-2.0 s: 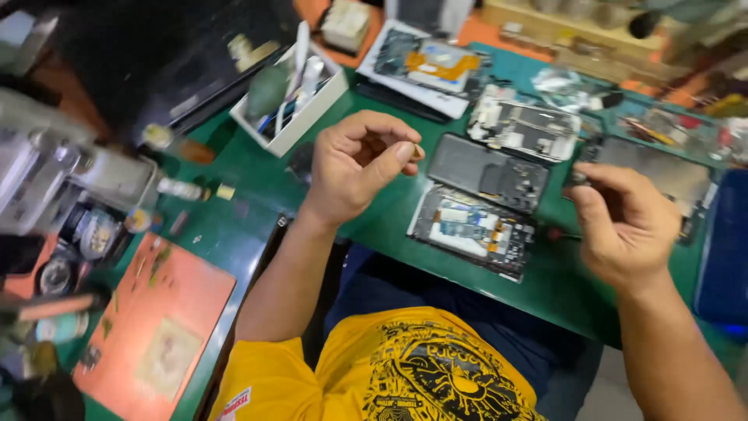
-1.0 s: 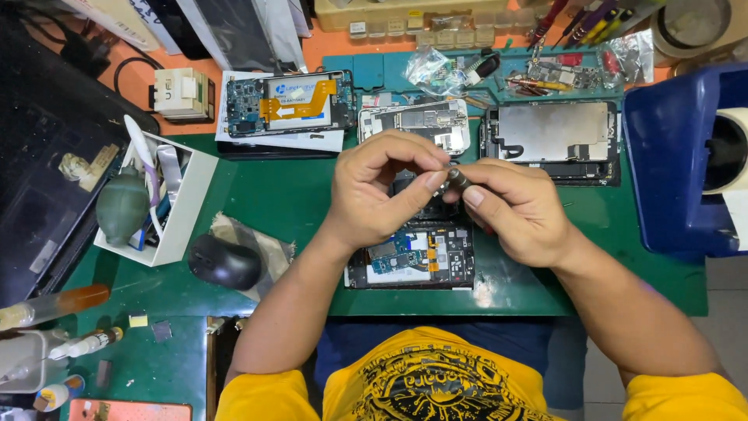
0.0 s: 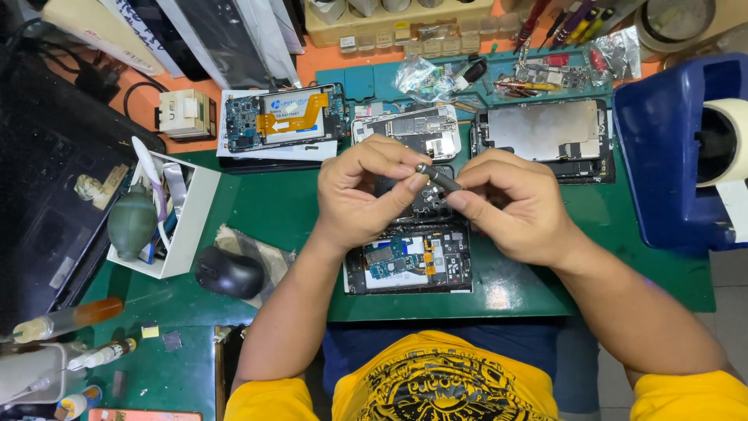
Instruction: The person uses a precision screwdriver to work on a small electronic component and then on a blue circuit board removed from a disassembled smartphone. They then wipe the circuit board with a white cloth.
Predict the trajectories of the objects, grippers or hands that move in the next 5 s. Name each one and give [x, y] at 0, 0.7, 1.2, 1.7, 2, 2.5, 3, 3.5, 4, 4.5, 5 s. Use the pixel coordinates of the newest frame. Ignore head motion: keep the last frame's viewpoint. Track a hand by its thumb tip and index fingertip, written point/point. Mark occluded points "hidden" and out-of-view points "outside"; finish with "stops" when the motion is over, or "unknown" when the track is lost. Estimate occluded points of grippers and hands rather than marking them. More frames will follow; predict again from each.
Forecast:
silver precision knife handle: [446, 182] [452, 183] [456, 187] [456, 184] [465, 187] [453, 179] [455, 179] [455, 182] [468, 185] [457, 180] [453, 187]
right hand: [454, 189]/[456, 197] [459, 180]/[451, 188] [452, 193]/[459, 184] [472, 174]/[450, 191] [447, 189]/[453, 188] [465, 177]/[457, 192] [466, 179]/[460, 191] [465, 174]/[464, 205] [459, 184]/[469, 189] [464, 177]/[455, 181] [462, 184]/[452, 188]

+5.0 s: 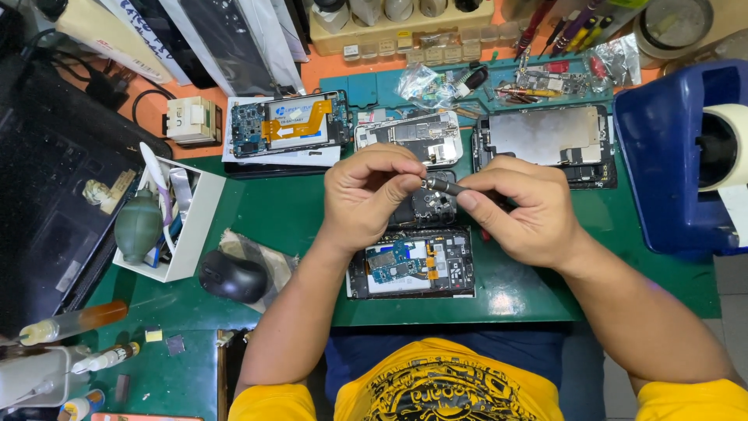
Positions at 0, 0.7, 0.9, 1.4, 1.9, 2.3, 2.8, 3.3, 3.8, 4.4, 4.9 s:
small brass blade tip: [423, 182] [425, 186] [425, 186] [428, 180] [430, 175] [418, 162] [418, 160] [418, 163] [419, 162] stops
left hand: [420, 178]/[415, 171] [422, 183]/[419, 179] [423, 184]/[420, 179] [430, 184]/[426, 179] [425, 174]/[427, 164] [413, 161]/[410, 158] [412, 156]/[412, 155] [413, 160]/[413, 158] [413, 158]/[413, 154] [410, 154]/[410, 148] [436, 168]/[435, 158]
right hand: [464, 188]/[455, 192] [466, 189]/[453, 201] [465, 189]/[453, 203] [468, 188]/[453, 200] [466, 183]/[454, 195] [460, 187]/[464, 182] [454, 185]/[466, 167] [455, 182]/[450, 183] [456, 180]/[452, 182] [458, 181]/[454, 177] [459, 182]/[452, 183]

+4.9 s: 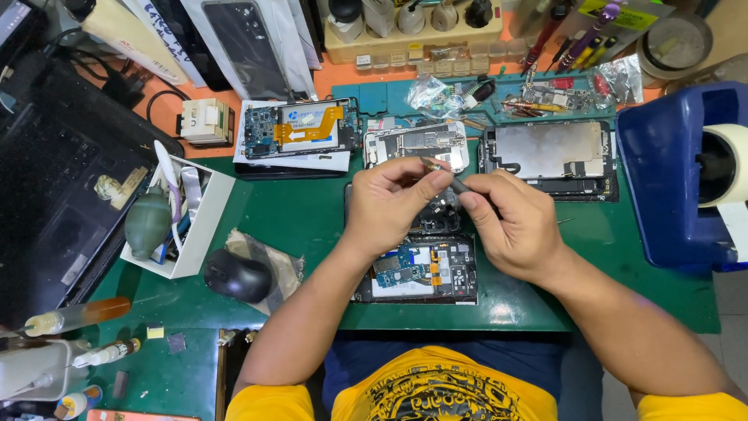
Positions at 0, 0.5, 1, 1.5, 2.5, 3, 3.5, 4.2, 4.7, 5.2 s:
silver precision knife handle: [459, 187] [458, 190] [459, 184] [456, 178] [545, 271] [584, 312] [526, 335] [485, 340] stops
small brass blade tip: [431, 164] [430, 168] [436, 163] [433, 156] [489, 238] [510, 268] [463, 295] [432, 300] stops
blue circuit board: [401, 268] [401, 268] [401, 268] [401, 268] [401, 268] [397, 270] [410, 278] [420, 281] stops
left hand: [445, 174]/[444, 165] [444, 175]/[445, 170] [445, 170]/[458, 165] [435, 164]/[436, 155] [390, 250]/[375, 213] [388, 291]/[374, 249] [402, 306]/[364, 273] [410, 312]/[367, 270] [411, 311]/[365, 265] [412, 310]/[363, 264]
right hand: [467, 188]/[460, 189] [466, 198]/[457, 195] [461, 195]/[458, 187] [468, 180]/[460, 192] [667, 258]/[621, 175] [567, 308]/[550, 281] [506, 329]/[494, 311] [460, 329]/[458, 315] stops

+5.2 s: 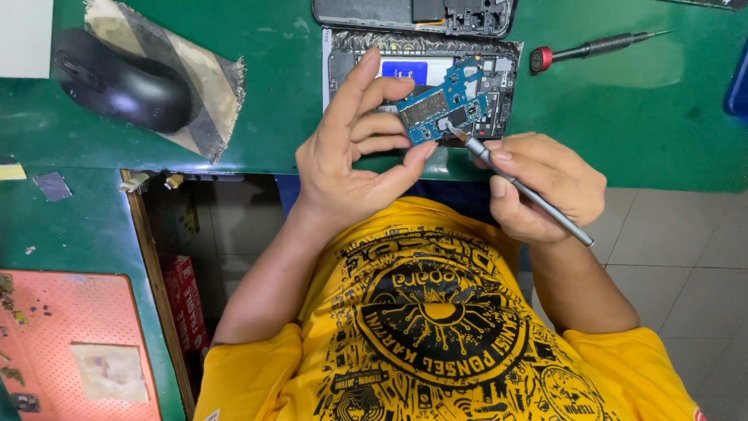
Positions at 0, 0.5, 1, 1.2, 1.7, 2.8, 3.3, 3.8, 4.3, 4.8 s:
silver precision knife handle: [529, 193] [525, 190] [555, 194] [530, 186] [510, 183] [501, 185] [500, 184] [499, 183] [500, 184] [503, 189]
small brass blade tip: [459, 134] [455, 131] [499, 125] [487, 116] [476, 110] [477, 112] [478, 110] [480, 111] [479, 111] [485, 113]
blue circuit board: [441, 106] [441, 107] [424, 87] stops
left hand: [431, 147]/[370, 59] [430, 148]/[373, 62] [416, 130]/[329, 51] [414, 126]/[324, 45] [413, 128]/[325, 48] [414, 128]/[327, 48] [415, 130]/[328, 50] [416, 130]/[332, 50] [416, 130]/[331, 54] [417, 129]/[337, 53]
right hand: [498, 178]/[494, 158] [491, 178]/[490, 156] [524, 177]/[527, 153] [506, 163]/[509, 148] [489, 158]/[490, 146] [486, 165]/[484, 150] stops

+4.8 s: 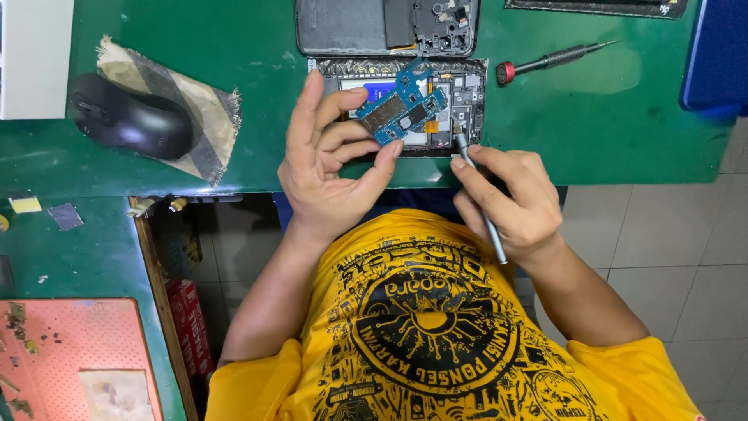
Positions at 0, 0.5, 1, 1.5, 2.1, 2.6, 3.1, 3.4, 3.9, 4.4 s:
silver precision knife handle: [480, 198] [538, 197] [485, 195] [485, 195] [508, 196] [487, 193] [495, 188] [500, 185] [494, 188] [483, 197]
small brass blade tip: [457, 127] [469, 139] [449, 129] [450, 129] [462, 130] [451, 126] [447, 127] [447, 129] [456, 123] [455, 128]
right hand: [462, 181]/[457, 165] [504, 181]/[508, 157] [466, 178]/[463, 165] [465, 178]/[458, 165] [483, 176]/[485, 159] [469, 177]/[463, 163] [470, 169]/[473, 153] [474, 166]/[476, 149] [473, 170]/[475, 155] [468, 182]/[463, 166]

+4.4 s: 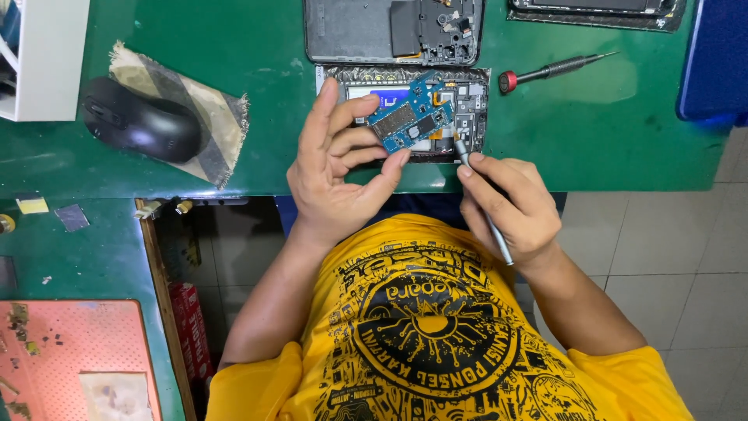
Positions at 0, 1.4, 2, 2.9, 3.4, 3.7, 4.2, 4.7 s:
silver precision knife handle: [483, 202] [530, 208] [506, 198] stops
small brass blade tip: [456, 134] [457, 153] [439, 150] [438, 152] [441, 151] [434, 155] [439, 150] [442, 149]
blue circuit board: [409, 116] [418, 123] [420, 124] [420, 126] stops
left hand: [404, 156]/[328, 86] [408, 161]/[339, 93] [412, 165]/[341, 91] [412, 167]/[341, 89] [412, 167]/[341, 89] [412, 168]/[344, 88] stops
right hand: [469, 188]/[464, 172] [502, 198]/[502, 177] [480, 188]/[477, 171] [477, 193]/[477, 176] [481, 192]/[478, 175] [474, 196]/[472, 179] [479, 191]/[476, 174] [481, 192]/[479, 176]

